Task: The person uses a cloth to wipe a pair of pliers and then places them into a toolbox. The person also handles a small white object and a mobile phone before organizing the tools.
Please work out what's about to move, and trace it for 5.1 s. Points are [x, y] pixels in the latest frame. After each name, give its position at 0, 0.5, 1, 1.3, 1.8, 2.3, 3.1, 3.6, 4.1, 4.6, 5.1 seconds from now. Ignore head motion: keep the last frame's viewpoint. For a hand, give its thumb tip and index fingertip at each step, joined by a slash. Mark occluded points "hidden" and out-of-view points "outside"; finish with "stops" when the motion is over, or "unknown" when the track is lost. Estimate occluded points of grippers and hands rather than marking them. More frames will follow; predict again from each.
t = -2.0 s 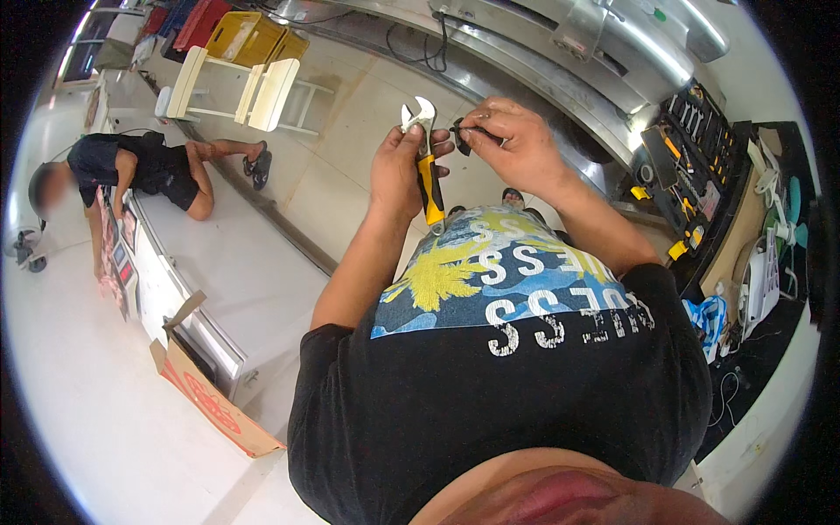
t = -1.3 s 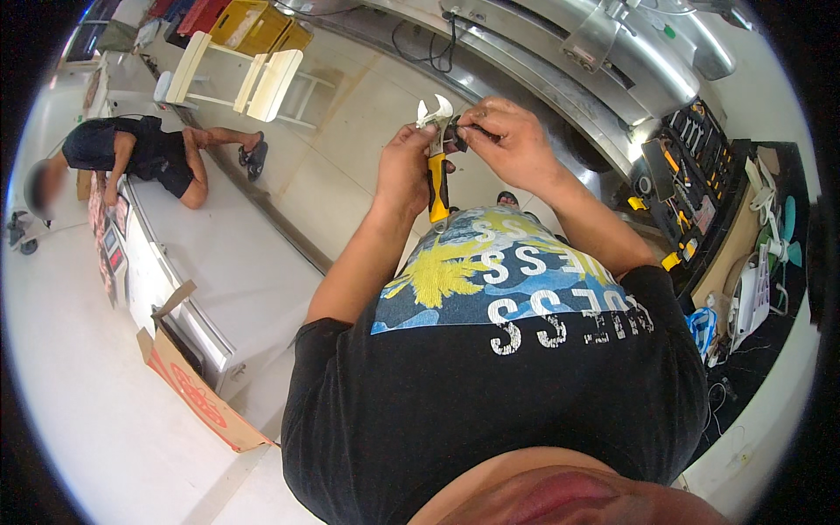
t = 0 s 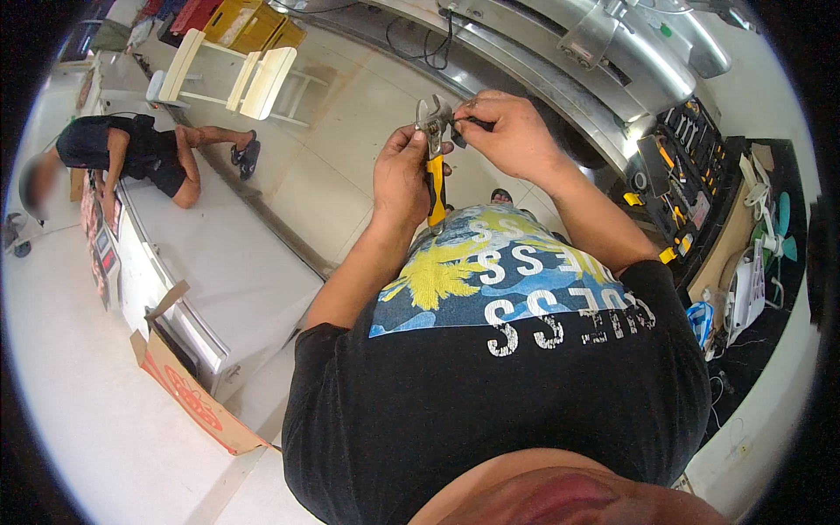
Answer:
small black wiping scrap: [463, 130] [445, 134] [459, 125] [470, 118] [435, 119] [486, 108] [498, 152] [488, 136] [452, 118] [430, 135] [460, 128]
left hand: [420, 130]/[431, 127] [427, 133]/[436, 128] [438, 141]/[432, 127] [437, 140]/[432, 127] [438, 140]/[428, 131] [422, 149]/[414, 129] [433, 189]/[418, 161] [433, 177]/[435, 156] [412, 136]/[421, 130] [426, 144]/[432, 131] [435, 140]/[436, 140]
right hand: [462, 128]/[459, 117] [452, 135]/[448, 127] [466, 141]/[462, 118] [473, 132]/[472, 113] [447, 133]/[435, 115] [488, 112]/[484, 97] [498, 164]/[495, 142] [469, 158]/[450, 112] [459, 122]/[454, 109] [442, 142]/[437, 132] [469, 130]/[465, 121]

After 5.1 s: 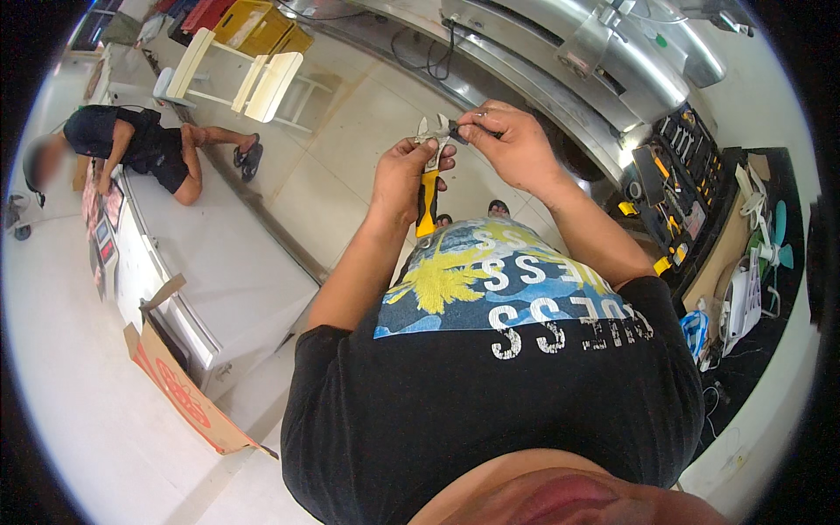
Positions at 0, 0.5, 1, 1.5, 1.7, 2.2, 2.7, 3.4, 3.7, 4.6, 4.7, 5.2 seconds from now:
small black wiping scrap: [458, 130] [459, 132] [436, 133] [430, 139] [433, 144] [452, 126] [457, 129] [456, 131] [449, 131] [429, 124] stops
left hand: [434, 142]/[435, 143] [434, 141]/[438, 142] [427, 145]/[441, 134] [430, 147]/[443, 145] [430, 151]/[444, 146] [426, 146]/[437, 139] [420, 139]/[436, 134] [430, 137]/[445, 127] [428, 137]/[440, 125] stops
right hand: [466, 132]/[463, 124] [467, 132]/[464, 125] [447, 133]/[443, 126] [443, 141]/[440, 136] [447, 146]/[441, 140] [459, 128]/[444, 119] [461, 119]/[439, 105] [443, 115]/[433, 112] [436, 118]/[422, 112] [435, 124]/[427, 113] [436, 122]/[428, 114] [433, 126]/[420, 116]

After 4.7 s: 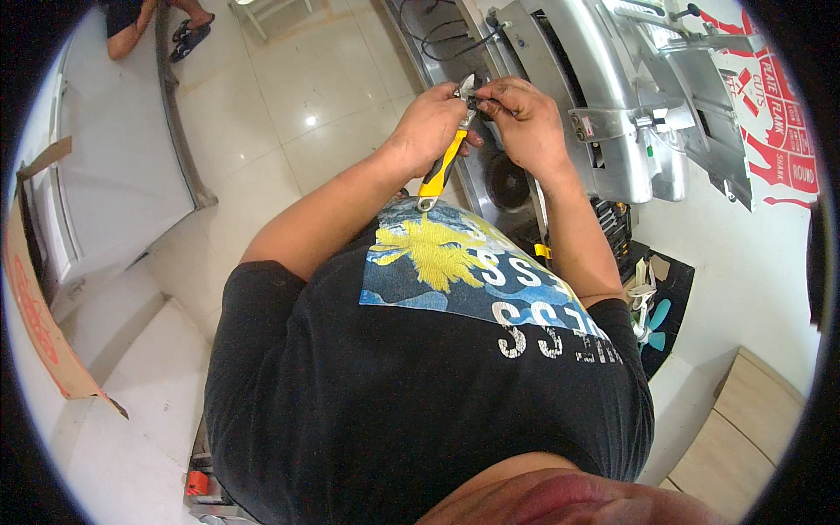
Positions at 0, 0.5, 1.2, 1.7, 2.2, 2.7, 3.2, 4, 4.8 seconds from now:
adjustable wrench with yellow and black handle: [453, 142] [455, 144] [450, 148] [451, 144] [451, 143] [452, 127] [409, 120] [440, 173] [464, 276]
small black wiping scrap: [478, 102] [481, 108] [470, 111] [478, 96] [494, 99] [523, 84] [518, 204] [486, 372] [483, 427]
left hand: [465, 103]/[479, 108] [467, 111]/[477, 108] [460, 117]/[475, 113] [463, 112]/[479, 107] [465, 111]/[480, 106] [466, 103]/[480, 85] [434, 98]/[436, 93] [478, 163]/[474, 170] [497, 270]/[489, 272]
right hand: [487, 105]/[484, 93] [483, 106]/[479, 90] [480, 112]/[474, 102] [486, 103]/[487, 84] [501, 104]/[498, 84] [526, 91]/[536, 74] [519, 204]/[526, 199] [487, 374]/[493, 375] [485, 433]/[487, 430]

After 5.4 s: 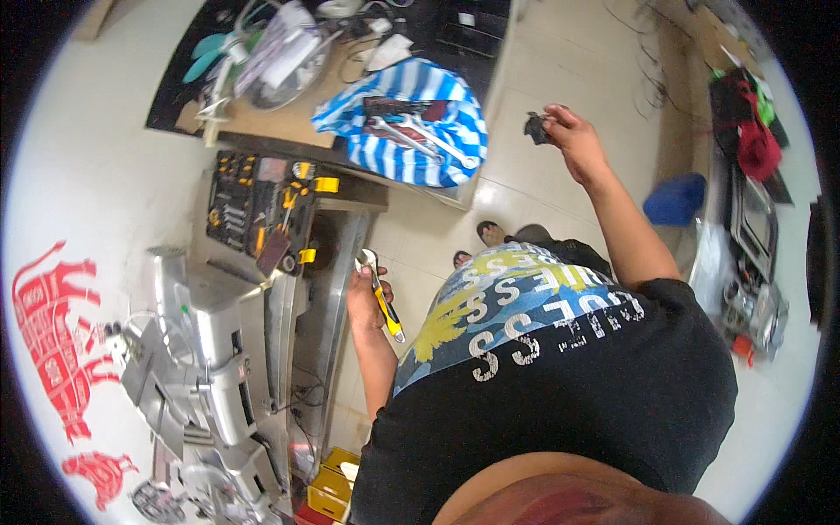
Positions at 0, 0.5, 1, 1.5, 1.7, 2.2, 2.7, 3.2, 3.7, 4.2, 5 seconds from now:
adjustable wrench with yellow and black handle: [381, 295] [429, 244] [545, 123] [577, 46] [584, 26] [586, 115] [584, 251] [525, 345] [435, 397] [353, 374] [327, 370]
small black wiping scrap: [538, 129] [588, 131] [674, 105] [686, 87] [685, 57] [605, 13] [531, 70] [410, 142] [335, 167] [291, 118] [243, 23]
left hand: [365, 266]/[370, 265] [419, 208]/[426, 214] [549, 97]/[548, 103] [588, 30]/[582, 35] [592, 11]/[592, 21] [566, 89]/[564, 99] [565, 243]/[567, 250] [495, 347]/[500, 346] [408, 390]/[418, 390] [333, 367]/[340, 366] [312, 364]/[319, 365]
right hand: [546, 122]/[543, 109] [597, 130]/[594, 121] [677, 105]/[676, 98] [692, 81]/[694, 79] [687, 56]/[687, 52] [601, 6]/[592, 2] [525, 56]/[514, 53] [399, 142]/[383, 142] [327, 165]/[317, 157] [278, 101]/[277, 88] [227, 11]/[235, 1]

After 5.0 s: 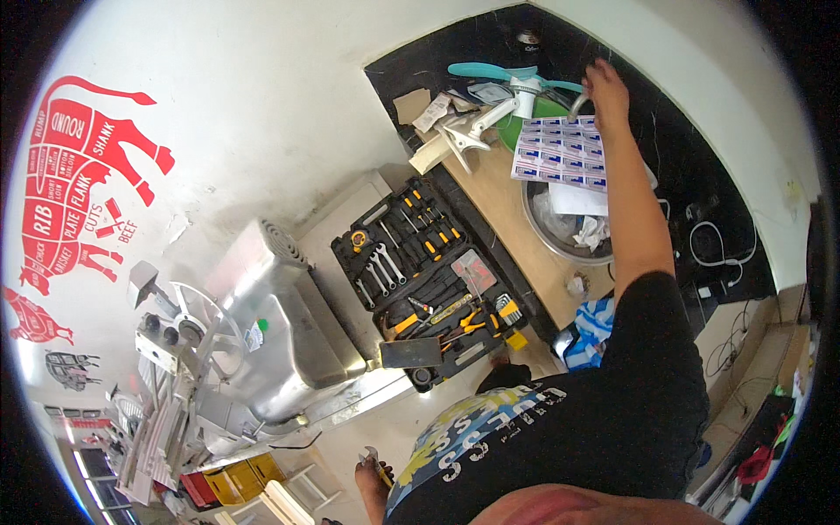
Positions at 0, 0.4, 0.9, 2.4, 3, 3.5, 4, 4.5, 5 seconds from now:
adjustable wrench with yellow and black handle: [379, 471] [374, 447] [499, 462] [781, 287] [803, 233] [807, 222] [807, 202] hidden hidden
left hand: [368, 458]/[371, 459] [374, 429]/[374, 425] [525, 447]/[524, 443] [788, 279]/[785, 277] [807, 224]/[806, 222] unknown
right hand: [586, 72]/[591, 64] [645, 371]/[648, 350] [680, 522]/[684, 506] [789, 349]/[784, 342] [801, 245]/[797, 244] [808, 233]/[807, 237] [805, 197]/[802, 198] [804, 181]/[802, 182] unknown

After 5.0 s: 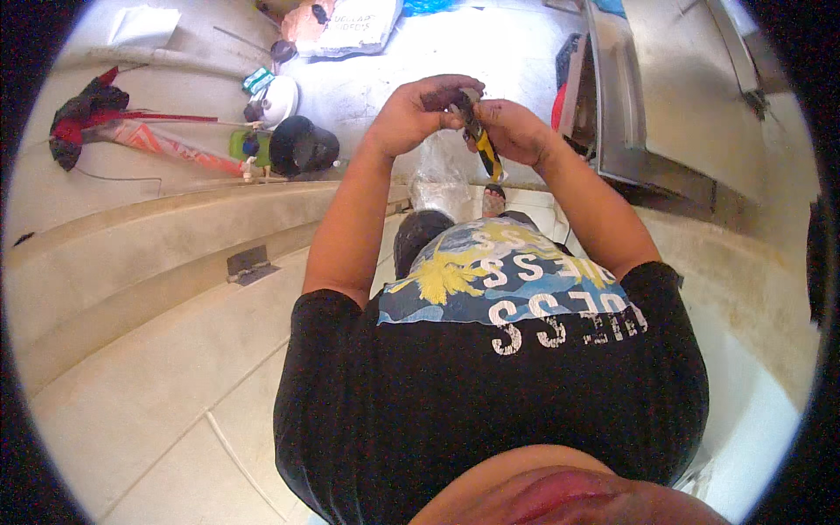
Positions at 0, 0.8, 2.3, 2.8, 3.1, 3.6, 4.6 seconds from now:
adjustable wrench with yellow and black handle: [479, 135] [398, 10] [223, 73] [212, 136] [224, 136] [208, 134] [74, 110]
left hand: [462, 128]/[475, 87] [376, 3]/outside [232, 63]/[238, 64] [213, 126]/[219, 126] [221, 130]/[227, 129] [206, 127]/[213, 128] [80, 106]/[81, 109]
right hand: [471, 114]/[461, 122] [383, 7]/[386, 17] [208, 73]/[216, 78] [72, 117]/[64, 109] unknown

